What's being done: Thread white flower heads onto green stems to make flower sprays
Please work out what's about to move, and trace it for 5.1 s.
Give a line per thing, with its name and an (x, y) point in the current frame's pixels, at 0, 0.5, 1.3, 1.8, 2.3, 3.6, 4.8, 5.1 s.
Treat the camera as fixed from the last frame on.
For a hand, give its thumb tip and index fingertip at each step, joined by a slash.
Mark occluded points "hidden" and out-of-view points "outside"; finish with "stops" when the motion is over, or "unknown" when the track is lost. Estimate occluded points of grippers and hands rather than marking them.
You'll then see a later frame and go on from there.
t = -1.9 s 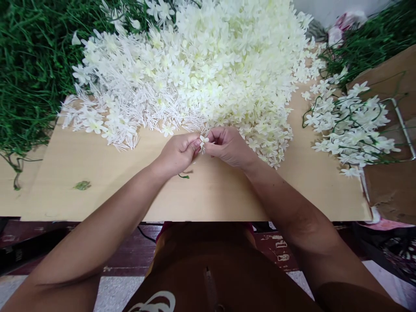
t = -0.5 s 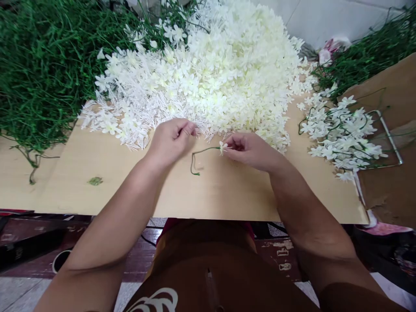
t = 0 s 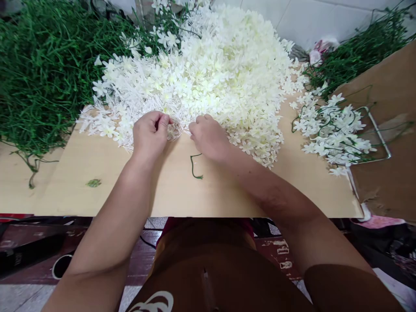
white flower head: hidden hidden hidden (186, 120) (200, 134) (200, 127) stops
white plastic stamen piece: hidden hidden (224, 118) (216, 125) (211, 129) (206, 127) (204, 129) (207, 128)
left hand: (167, 118)/(171, 125) (168, 122)/(172, 120) (179, 106)/(181, 108) (183, 114)/(181, 113) (203, 126)/(201, 126) (199, 125)/(202, 119) (206, 127)/(203, 121) (202, 126)/(201, 121)
right hand: (196, 134)/(191, 135) (191, 134)/(187, 133) (214, 119)/(215, 119) (209, 127)/(214, 125) (204, 130)/(209, 131) (200, 125)/(205, 129) (201, 129)/(205, 132) (200, 123)/(207, 129)

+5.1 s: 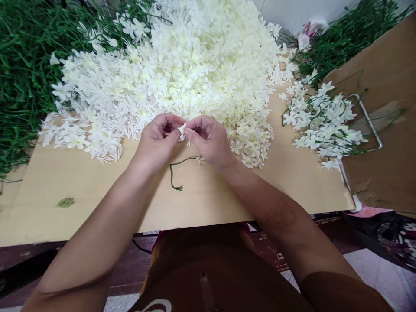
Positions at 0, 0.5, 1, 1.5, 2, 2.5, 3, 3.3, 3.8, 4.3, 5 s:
white flower head: (182, 131) (181, 126) (181, 132) (182, 132) (186, 130) (182, 129) (182, 130) (184, 126) (172, 120) (174, 125) (174, 125)
white plastic stamen piece: (187, 133) (187, 126) (184, 136) (186, 133) (190, 135) (189, 135) (187, 135) (189, 134) (190, 130) (179, 139) (189, 133)
left hand: (183, 129)/(181, 124) (184, 124)/(175, 126) (184, 130)/(176, 129) (182, 129)/(175, 130) (190, 130)/(183, 127) (188, 126)/(177, 128) (177, 126)/(172, 129) (183, 123)/(174, 126) (177, 117)/(166, 122) (184, 126)/(172, 125) (177, 118)/(166, 122)
right hand: (175, 129)/(187, 132) (175, 132)/(185, 122) (183, 129)/(187, 132) (177, 136)/(186, 132) (185, 129)/(189, 133) (180, 128)/(189, 131) (189, 130)/(192, 140) (190, 125)/(193, 130) (194, 121)/(196, 130) (184, 133)/(185, 143) (185, 125)/(193, 131)

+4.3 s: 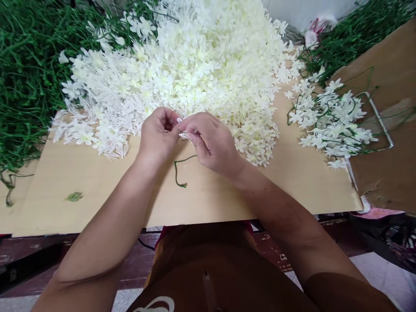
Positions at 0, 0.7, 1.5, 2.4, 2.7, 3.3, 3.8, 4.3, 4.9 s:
white flower head: (179, 122) (180, 121) (186, 127) (190, 126) (189, 125) (191, 126) stops
white plastic stamen piece: (185, 135) (195, 130) stops
left hand: (189, 123)/(178, 122) (183, 115)/(172, 119) (186, 118)/(180, 120) (191, 130)/(190, 120) (186, 127)/(187, 124) (188, 130)/(191, 126) (189, 132)/(192, 124) (189, 132)/(191, 123) (190, 124)/(191, 117)
right hand: (191, 129)/(191, 140) (191, 121)/(199, 128) (190, 127)/(198, 129) (190, 123)/(202, 127) (193, 126)/(200, 130) (194, 126)/(196, 130) (195, 126)/(196, 130) (192, 127)/(193, 130) (188, 121)/(198, 125)

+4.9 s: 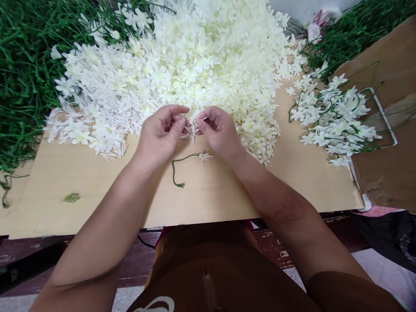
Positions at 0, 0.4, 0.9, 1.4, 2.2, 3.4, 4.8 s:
thin green stem: (174, 161) (174, 161) (174, 161) (174, 161) (174, 161) (181, 157) (167, 172)
white flower head: (203, 157) (203, 157) (203, 157) (203, 157) (203, 157) (213, 158) (179, 182)
white flower head: (191, 123) (192, 124) (190, 124) (190, 128) (188, 129) (192, 131) (185, 139)
white plastic stamen piece: (195, 128) (195, 128) (194, 130) (194, 131) (193, 131) (195, 133) (190, 137)
left hand: (189, 123)/(190, 115) (188, 126)/(187, 124) (187, 122)/(185, 123) (186, 125)/(183, 127) (187, 125)/(184, 127) (190, 132)/(180, 137) (181, 139)/(176, 144)
right hand: (187, 119)/(197, 123) (185, 122)/(196, 124) (186, 119)/(196, 123) (189, 123)/(197, 129) (182, 130)/(194, 129) (188, 129)/(196, 130) (177, 142)/(190, 139)

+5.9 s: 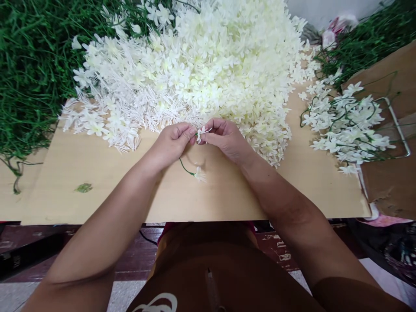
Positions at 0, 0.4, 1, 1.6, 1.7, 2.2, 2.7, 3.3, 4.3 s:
white flower head: (198, 175) (202, 172) (203, 172) (206, 171) (203, 174) (198, 179) stops

